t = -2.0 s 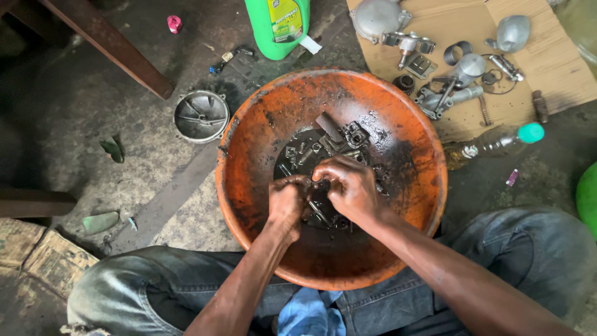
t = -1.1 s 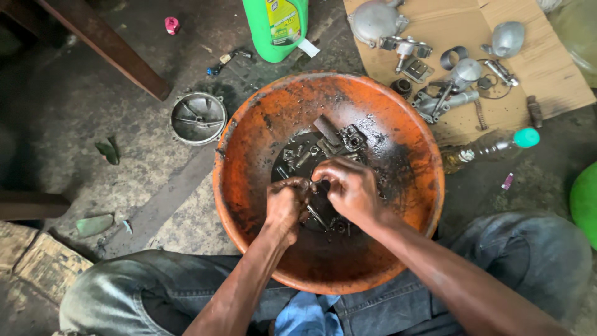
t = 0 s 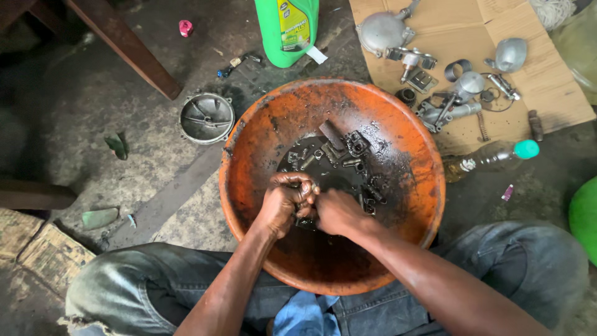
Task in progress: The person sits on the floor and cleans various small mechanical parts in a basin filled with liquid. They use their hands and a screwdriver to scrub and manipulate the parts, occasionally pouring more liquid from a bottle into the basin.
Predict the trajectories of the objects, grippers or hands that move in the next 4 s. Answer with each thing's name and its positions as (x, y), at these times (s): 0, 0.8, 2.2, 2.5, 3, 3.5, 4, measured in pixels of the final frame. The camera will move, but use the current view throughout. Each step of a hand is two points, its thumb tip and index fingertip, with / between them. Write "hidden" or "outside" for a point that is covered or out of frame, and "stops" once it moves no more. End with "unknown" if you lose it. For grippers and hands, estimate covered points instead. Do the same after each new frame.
clear plastic bottle with teal cap: (490, 159) (490, 159) (490, 159) (490, 159) (465, 123) (416, 134) (430, 153)
green-handled screwdriver: hidden (304, 158) (323, 208) (323, 208) (323, 208) hidden hidden
bunch of metal bolts: (304, 197) (305, 196) (280, 198) (282, 201) (304, 200) (328, 194) (330, 193)
left hand: (310, 185)/(313, 186) (305, 196)/(312, 195) (275, 162)/(272, 187) (279, 164)/(275, 191) (302, 168)/(299, 190) (316, 165)/(338, 171) (317, 165)/(339, 166)
right hand: (323, 218)/(325, 211) (314, 183)/(320, 191) (385, 158)/(383, 154) (487, 115)/(505, 128) (473, 117)/(464, 120) (421, 117)/(423, 116) (435, 106)/(437, 125)

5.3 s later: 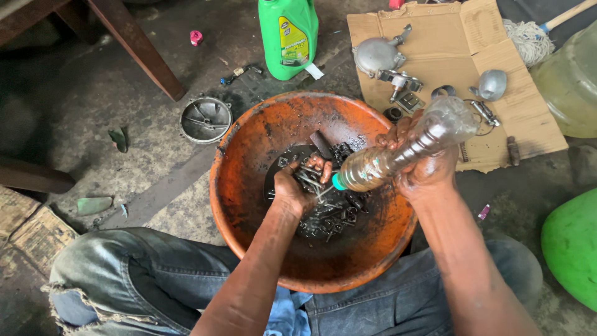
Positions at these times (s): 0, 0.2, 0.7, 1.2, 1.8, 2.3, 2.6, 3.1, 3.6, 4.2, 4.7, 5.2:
clear plastic bottle with teal cap: (406, 147) (407, 145) (406, 144) (409, 140) (414, 135) (410, 133) (412, 130) (408, 133) (412, 133) (411, 130) (408, 127) (426, 137)
bunch of metal bolts: (311, 181) (317, 184) (320, 186) (330, 195) (322, 189) (322, 192) (327, 195) (324, 187) (322, 183) (324, 181) (325, 182) (313, 176)
left hand: (297, 165)/(312, 159) (306, 164)/(320, 162) (309, 163)/(322, 162) (313, 160)/(341, 174) (312, 166)/(339, 167) (318, 167)/(339, 170) (323, 167)/(350, 178) (313, 165)/(339, 163) (311, 161)/(340, 157) (306, 165)/(335, 157) (317, 161)/(332, 160) (305, 153)/(322, 146)
right hand: (422, 115)/(418, 130) (421, 113)/(418, 128) (414, 115)/(416, 132) (420, 105)/(422, 120) (426, 110)/(425, 122) (424, 103)/(423, 120) (428, 100)/(423, 117) (420, 106)/(416, 120) (428, 105)/(427, 124) (419, 104)/(420, 118) (424, 100)/(415, 113) (440, 106)/(436, 117)

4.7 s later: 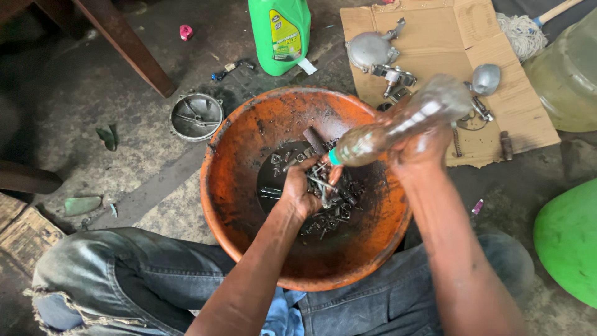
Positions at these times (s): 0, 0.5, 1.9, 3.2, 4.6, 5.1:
clear plastic bottle with teal cap: (401, 125) (423, 135) (412, 130) (445, 178) (437, 168) (437, 168)
bunch of metal bolts: (320, 181) (307, 176) (333, 169) (330, 153) (406, 133) (402, 118)
left hand: (312, 160)/(326, 159) (299, 152)/(316, 145) (331, 140)/(343, 150) (337, 123)/(336, 146) (423, 95)/(418, 108) (383, 114)/(379, 118)
right hand: (418, 99)/(409, 111) (434, 104)/(430, 115) (426, 97)/(426, 107) (457, 156)/(447, 165) (496, 136)/(493, 138) (483, 92)/(485, 89)

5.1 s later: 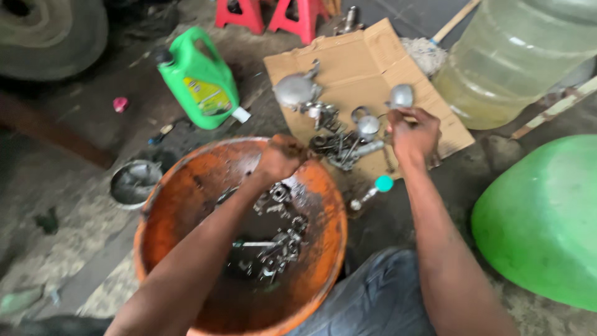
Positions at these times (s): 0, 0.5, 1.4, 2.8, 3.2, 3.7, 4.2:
dark metal part with round bore: hidden hidden (202, 236) (195, 241) (192, 236) (187, 225) (182, 223)
left hand: (307, 150)/(305, 154) (218, 230)/(217, 210) (208, 236)/(214, 230) (189, 225)/(198, 232) (185, 223)/(200, 226) (175, 210)/(186, 208) (168, 201)/(188, 209)
right hand: (392, 117)/(394, 113) (276, 213)/(264, 196) (273, 211)/(275, 193) (245, 233)/(248, 217) (245, 259)/(251, 240) (250, 218)/(253, 208) (256, 218)/(246, 203)

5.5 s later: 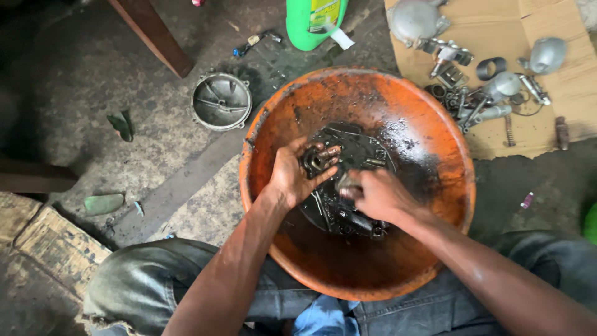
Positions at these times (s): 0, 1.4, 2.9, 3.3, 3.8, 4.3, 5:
dark metal part with round bore: (315, 162) (330, 178) (328, 181) (333, 184) (331, 181) (324, 173) (327, 180)
small grey scrubbing pad: (348, 184) (341, 165) (332, 168) (335, 168) (339, 168) (353, 187) (332, 171)
left hand: (302, 138)/(319, 144) (293, 135)/(345, 161) (321, 163)/(334, 160) (324, 163)/(335, 163) (327, 161)/(339, 161) (315, 157)/(335, 152) (321, 159)/(332, 158)
right hand: (354, 193)/(348, 177) (355, 173)/(337, 162) (357, 180)/(337, 165) (356, 175)/(334, 165) (362, 176)/(338, 164) (379, 196)/(360, 180) (355, 179)/(336, 167)

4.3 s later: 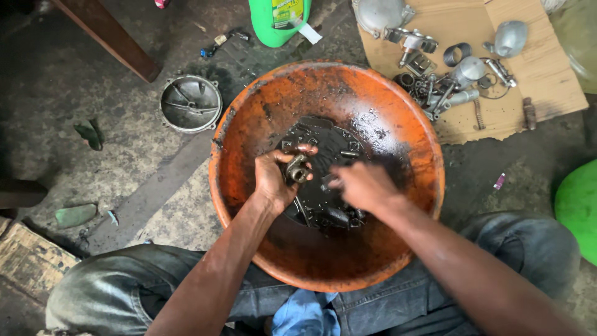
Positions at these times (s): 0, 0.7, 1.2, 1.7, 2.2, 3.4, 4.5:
dark metal part with round bore: (297, 171) (301, 177) (302, 176) (293, 177) (296, 181) (301, 182) (309, 172)
small grey scrubbing pad: (329, 182) (305, 168) (305, 167) (330, 185) hidden (306, 170) (314, 163)
left hand: (286, 155)/(306, 149) (295, 156)/(306, 155) (298, 156)/(312, 156) (293, 148)/(296, 160) (292, 151)/(299, 165) (297, 160)/(307, 163) (301, 155)/(314, 158)
right hand: (355, 189)/(336, 175) (329, 175)/(308, 164) (322, 175)/(304, 164) (349, 191)/(333, 171) (320, 192)/(301, 173) (330, 180)/(319, 163) (337, 175)/(322, 159)

